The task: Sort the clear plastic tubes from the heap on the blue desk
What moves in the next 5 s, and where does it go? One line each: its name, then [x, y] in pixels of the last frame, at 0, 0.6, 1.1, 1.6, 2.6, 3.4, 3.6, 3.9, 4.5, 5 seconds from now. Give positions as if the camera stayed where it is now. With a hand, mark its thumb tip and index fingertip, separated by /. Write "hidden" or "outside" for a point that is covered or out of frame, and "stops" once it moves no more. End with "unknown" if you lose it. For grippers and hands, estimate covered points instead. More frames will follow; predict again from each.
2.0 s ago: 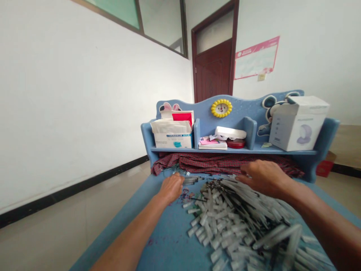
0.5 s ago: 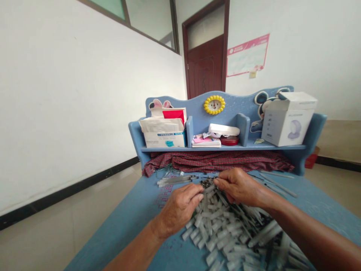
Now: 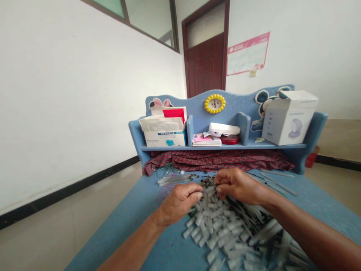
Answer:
left hand: [201, 194]/[204, 198] [200, 193]/[203, 197] [200, 195]/[203, 198] [200, 196]/[203, 201] [203, 202]/[204, 202] [205, 206]/[204, 208] [205, 207]/[204, 208] [205, 207]/[204, 208] [200, 202]/[199, 201] [198, 200]/[197, 200]
right hand: [218, 190]/[219, 190] [215, 187]/[217, 189] [214, 185]/[220, 192] [215, 185]/[223, 194] [214, 190]/[222, 198] [219, 193]/[216, 191] [220, 194]/[217, 192] [221, 194]/[217, 192] [228, 181]/[225, 180] [228, 180]/[226, 181]

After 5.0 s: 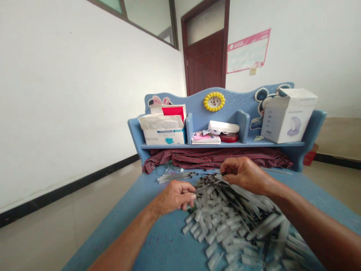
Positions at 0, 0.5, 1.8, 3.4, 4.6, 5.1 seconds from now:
clear plastic pen tube: [202, 189] [190, 182] [209, 197] [273, 181] hidden hidden
left hand: [197, 197]/[196, 197] [188, 188]/[186, 190] [205, 208]/[206, 209] [180, 213]/[173, 226] [179, 182]/[180, 182] [181, 182]/[182, 183]
right hand: [227, 178]/[224, 178] [234, 173]/[229, 174] [216, 199]/[220, 203] [276, 184]/[284, 195] [225, 171]/[234, 175] [218, 177]/[224, 181]

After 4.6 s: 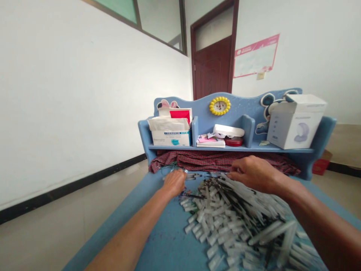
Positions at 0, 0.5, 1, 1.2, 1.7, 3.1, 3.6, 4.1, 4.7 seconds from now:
clear plastic pen tube: [186, 176] [189, 175] [209, 181] [210, 181] [211, 183] [210, 185] [210, 186] [211, 187] [211, 189]
left hand: [183, 182]/[184, 183] [185, 182]/[186, 184] [204, 187]/[207, 187] [204, 187]/[207, 188] [203, 188]/[207, 191] [203, 190]/[206, 194] [203, 190]/[206, 196] [204, 191]/[207, 196] [205, 193]/[208, 195]
right hand: [229, 174]/[238, 179] [221, 179]/[227, 183] [216, 176]/[224, 186] [216, 178]/[225, 186] [217, 182]/[223, 187] [215, 183]/[220, 186] [216, 180]/[225, 189] [217, 187]/[221, 189] [218, 189]/[224, 191]

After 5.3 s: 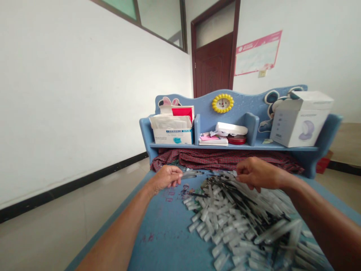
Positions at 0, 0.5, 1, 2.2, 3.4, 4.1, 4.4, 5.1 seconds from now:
clear plastic pen tube: [188, 174] [215, 187] [216, 185] [278, 187] hidden hidden hidden hidden
clear plastic pen tube: hidden hidden hidden hidden [186, 175] [193, 173] [208, 179] [214, 178]
left hand: [184, 177]/[184, 178] [209, 191]/[210, 193] [209, 193]/[209, 194] [157, 202]/[144, 221] [175, 182]/[179, 183] [185, 181]/[187, 183] [197, 189]/[198, 192] [207, 183]/[207, 187]
right hand: [238, 179]/[243, 183] [225, 185]/[228, 188] [226, 187]/[235, 193] [277, 193]/[289, 206] [223, 178]/[230, 181] [221, 172]/[226, 176] [216, 177]/[225, 187] [226, 167]/[236, 180]

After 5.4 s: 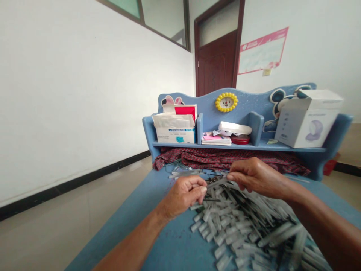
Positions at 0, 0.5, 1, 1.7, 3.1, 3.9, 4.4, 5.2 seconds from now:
clear plastic pen tube: [217, 183] [215, 186] [215, 186] [216, 187] [216, 193] [192, 175] [217, 198] [234, 241]
left hand: [208, 190]/[207, 192] [209, 195]/[206, 196] [208, 195]/[205, 196] [208, 194]/[205, 198] [209, 198]/[207, 206] [189, 182]/[186, 187] [213, 202]/[211, 206] [214, 253]/[195, 270]
right hand: [229, 177]/[238, 187] [227, 181]/[234, 189] [226, 181]/[231, 186] [226, 183]/[230, 184] [229, 186]/[238, 195] [241, 173]/[246, 181] [225, 200]/[227, 202] [268, 255]/[281, 262]

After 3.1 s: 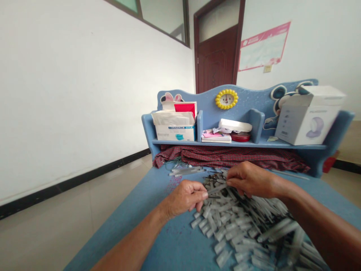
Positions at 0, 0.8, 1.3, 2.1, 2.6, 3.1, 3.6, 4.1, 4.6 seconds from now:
clear plastic pen tube: [216, 190] [192, 173] [217, 195] [233, 237] [248, 190] hidden hidden hidden hidden
clear plastic pen tube: hidden hidden hidden hidden hidden hidden hidden [190, 171] [226, 169]
left hand: [208, 195]/[207, 203] [189, 179]/[186, 184] [213, 199]/[211, 203] [213, 248]/[195, 266] [186, 219]/[178, 231] [205, 195]/[200, 197] [179, 177]/[181, 175] [177, 178]/[182, 179] [208, 179]/[211, 182]
right hand: [229, 183]/[238, 192] [241, 170]/[245, 178] [224, 196]/[227, 199] [267, 250]/[280, 257] [262, 195]/[268, 200] [242, 185]/[248, 185] [241, 184]/[248, 185] [230, 175]/[237, 178] [219, 180]/[223, 184]

